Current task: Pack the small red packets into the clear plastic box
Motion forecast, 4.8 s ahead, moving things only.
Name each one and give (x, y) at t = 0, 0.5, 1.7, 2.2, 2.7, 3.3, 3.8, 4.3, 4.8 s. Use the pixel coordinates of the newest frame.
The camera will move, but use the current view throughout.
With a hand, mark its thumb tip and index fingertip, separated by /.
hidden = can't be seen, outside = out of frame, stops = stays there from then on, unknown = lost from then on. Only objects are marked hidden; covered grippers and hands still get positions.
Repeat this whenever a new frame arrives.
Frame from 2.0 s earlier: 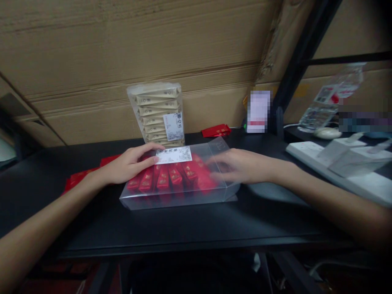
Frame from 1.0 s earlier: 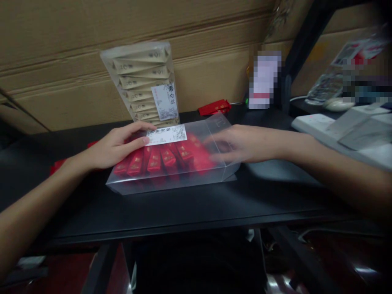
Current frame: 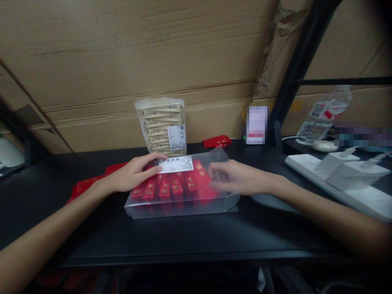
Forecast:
small red packet: (205, 183) (206, 176) (224, 143) (246, 156) (216, 167) (210, 166) (208, 169) (205, 169) (204, 168)
right hand: (211, 187)/(216, 184) (210, 172)/(214, 175) (233, 133)/(230, 131) (241, 142)/(235, 137) (221, 160)/(221, 159) (223, 161)/(217, 157) (232, 168)/(212, 156) (217, 176)/(203, 164) (207, 172)/(214, 171)

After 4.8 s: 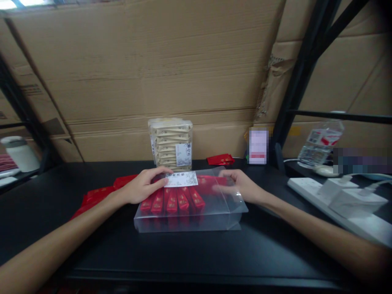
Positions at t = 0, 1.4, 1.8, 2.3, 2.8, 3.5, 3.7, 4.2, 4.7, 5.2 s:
small red packet: (210, 185) (206, 196) stops
small red packet: (220, 160) (220, 160) (220, 160) (220, 163) (231, 168) (229, 169) (228, 168) (225, 170) stops
right hand: (213, 189)/(220, 189) (220, 182)/(212, 172) (220, 183)/(211, 174) (221, 173)/(219, 162) (225, 173)/(225, 167) (228, 176)/(224, 166) (228, 172)/(223, 163) (224, 171)/(219, 167) (225, 175)/(218, 167) (221, 175)/(217, 169)

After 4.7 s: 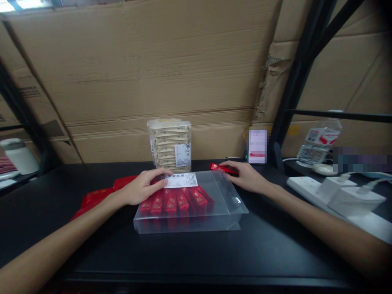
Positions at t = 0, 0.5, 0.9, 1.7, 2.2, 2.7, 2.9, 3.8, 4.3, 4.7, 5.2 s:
right hand: (224, 175)/(217, 167) (220, 176)/(216, 169) (220, 176)/(215, 171) (220, 179)/(214, 173) stops

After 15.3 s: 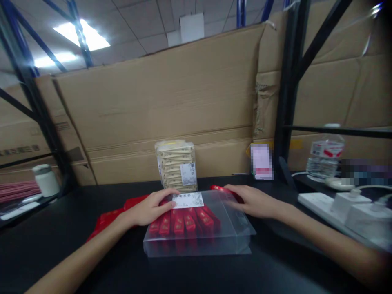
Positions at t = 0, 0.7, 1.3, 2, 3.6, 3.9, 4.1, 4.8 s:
small red packet: (227, 193) (225, 192) (226, 192) (232, 187) (253, 187) (247, 203) (232, 206) (213, 209)
left hand: (175, 203)/(180, 195) (174, 203)/(181, 195) (173, 200)/(180, 195) (172, 197)/(178, 193) (166, 188)/(170, 184) (171, 193)/(176, 193) (171, 194)/(176, 193) (159, 184)/(155, 190)
right hand: (226, 203)/(219, 196) (225, 199)/(220, 198) (226, 199)/(222, 197) (232, 193)/(227, 187) (247, 182)/(247, 185) (242, 196)/(236, 198) (235, 203)/(223, 199) (222, 207)/(214, 205)

